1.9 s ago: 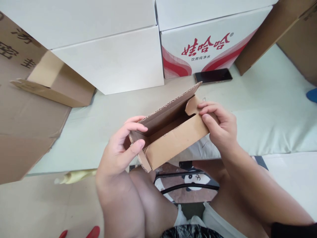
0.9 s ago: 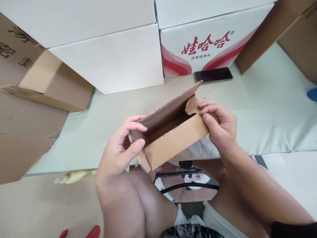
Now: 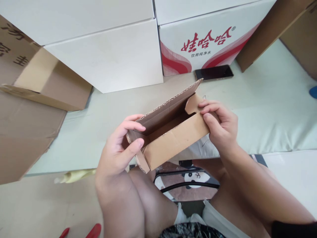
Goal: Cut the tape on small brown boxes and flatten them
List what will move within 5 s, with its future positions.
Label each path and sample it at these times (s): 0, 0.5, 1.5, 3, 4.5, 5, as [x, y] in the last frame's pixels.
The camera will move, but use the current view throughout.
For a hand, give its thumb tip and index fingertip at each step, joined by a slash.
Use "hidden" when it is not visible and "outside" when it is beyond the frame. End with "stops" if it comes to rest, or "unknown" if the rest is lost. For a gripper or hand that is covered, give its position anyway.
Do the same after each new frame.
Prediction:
small brown cardboard box: [169, 130] [169, 129] [169, 129] [170, 126] [166, 123] [165, 123]
left hand: [144, 138]/[144, 131] [144, 138]/[144, 131] [144, 137]/[143, 131] [148, 157]/[140, 124] [149, 159]/[123, 118] [152, 161]/[119, 113]
right hand: [203, 114]/[200, 117] [203, 114]/[200, 116] [203, 113]/[200, 117] [204, 112]/[201, 114] [202, 115]/[201, 101] [204, 112]/[202, 101]

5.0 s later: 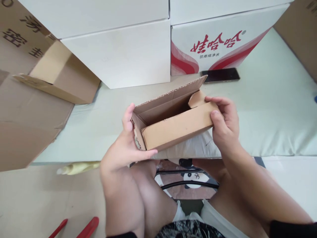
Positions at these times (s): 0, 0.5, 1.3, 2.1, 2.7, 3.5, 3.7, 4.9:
small brown cardboard box: [173, 119] [168, 118] [157, 116] [157, 117] [156, 118] [156, 118] [155, 118] [161, 113]
left hand: [157, 155]/[132, 106] [152, 145]/[106, 92] [129, 121]/[112, 95] [130, 120]/[115, 97] [128, 122]/[114, 99] [131, 122]/[115, 100] [131, 122]/[116, 100] [125, 115]/[126, 100]
right hand: [211, 111]/[210, 100] [211, 114]/[211, 96] [194, 120]/[198, 103] [198, 125]/[196, 104] [194, 124]/[193, 106] [193, 125]/[192, 107] [194, 125]/[191, 107] [202, 116]/[201, 100]

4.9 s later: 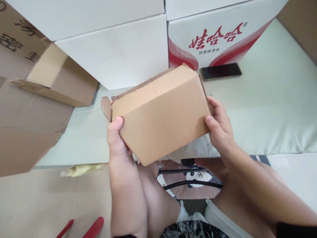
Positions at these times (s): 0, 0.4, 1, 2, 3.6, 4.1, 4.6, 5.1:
small brown cardboard box: [159, 114] [164, 122] [173, 121] [190, 99] [185, 99] [184, 100] [177, 110] [173, 114]
left hand: [122, 117]/[123, 101] [124, 122]/[121, 102] [123, 123]/[123, 100] [155, 135]/[146, 101] [156, 132]/[144, 103] [156, 132]/[145, 104] [144, 126]/[137, 98] [142, 119]/[133, 98]
right hand: [203, 115]/[201, 98] [203, 117]/[198, 108] [209, 115]/[192, 111] [227, 103]/[212, 102] [221, 103]/[207, 102] [218, 103]/[204, 104] unknown

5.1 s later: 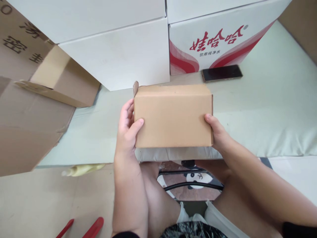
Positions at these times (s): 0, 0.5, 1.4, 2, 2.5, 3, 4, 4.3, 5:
small brown cardboard box: [174, 116] [174, 116] [181, 107] [182, 103] [180, 104] [178, 100] [140, 130] [145, 136] [168, 144]
left hand: [143, 121]/[134, 100] [136, 120]/[133, 100] [161, 137]/[148, 104] [162, 132]/[140, 100] [150, 124]/[144, 101] [146, 127]/[135, 102] unknown
right hand: [206, 113]/[199, 113] [207, 111]/[197, 111] [213, 105]/[199, 108] [215, 103]/[202, 106] [215, 103]/[200, 107] [223, 104]/[200, 107] [188, 155]/[182, 127] [185, 158]/[184, 138] [211, 115]/[209, 102]

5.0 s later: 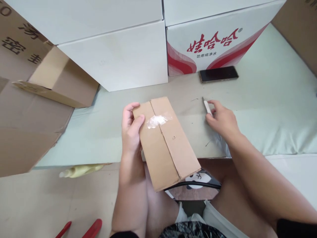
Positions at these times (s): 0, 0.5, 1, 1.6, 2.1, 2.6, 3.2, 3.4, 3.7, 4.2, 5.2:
small brown cardboard box: [166, 143] [179, 146] [190, 150] stops
white utility knife: [209, 111] [253, 112] [241, 132] [230, 147] [249, 156] [238, 149] [231, 148] [234, 150] [235, 151] [244, 158] [246, 157]
left hand: [145, 114]/[137, 106] [159, 115]/[153, 102] [168, 117]/[162, 102] [169, 116]/[165, 102] [167, 117]/[164, 102] [170, 115]/[167, 101] stops
right hand: [208, 115]/[206, 103] [224, 110]/[220, 109] [208, 125]/[204, 121] [201, 137]/[200, 136] [210, 144]/[210, 145] [205, 136]/[203, 135] [203, 136]/[202, 134] [205, 138]/[204, 137] [208, 140]/[209, 140] [209, 145]/[212, 145] [210, 143]/[209, 140]

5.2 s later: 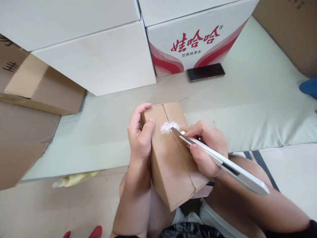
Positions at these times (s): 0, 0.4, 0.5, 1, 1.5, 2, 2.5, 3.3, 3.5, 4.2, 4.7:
white utility knife: [220, 160] [219, 156] [219, 155] [223, 154] [224, 153] [210, 119] [191, 114] stops
left hand: [152, 118]/[151, 107] [153, 118]/[151, 107] [153, 118]/[151, 106] [153, 117]/[151, 106] [150, 119]/[150, 106] [148, 120]/[148, 108] stops
right hand: [191, 146]/[190, 143] [190, 144]/[189, 140] [191, 143]/[189, 140] [192, 143]/[189, 139] [194, 142]/[190, 139] [194, 110]/[197, 107] [195, 118]/[188, 111] [180, 120]/[174, 119] [180, 122]/[172, 113] [178, 129]/[174, 124] [187, 116]/[189, 114]

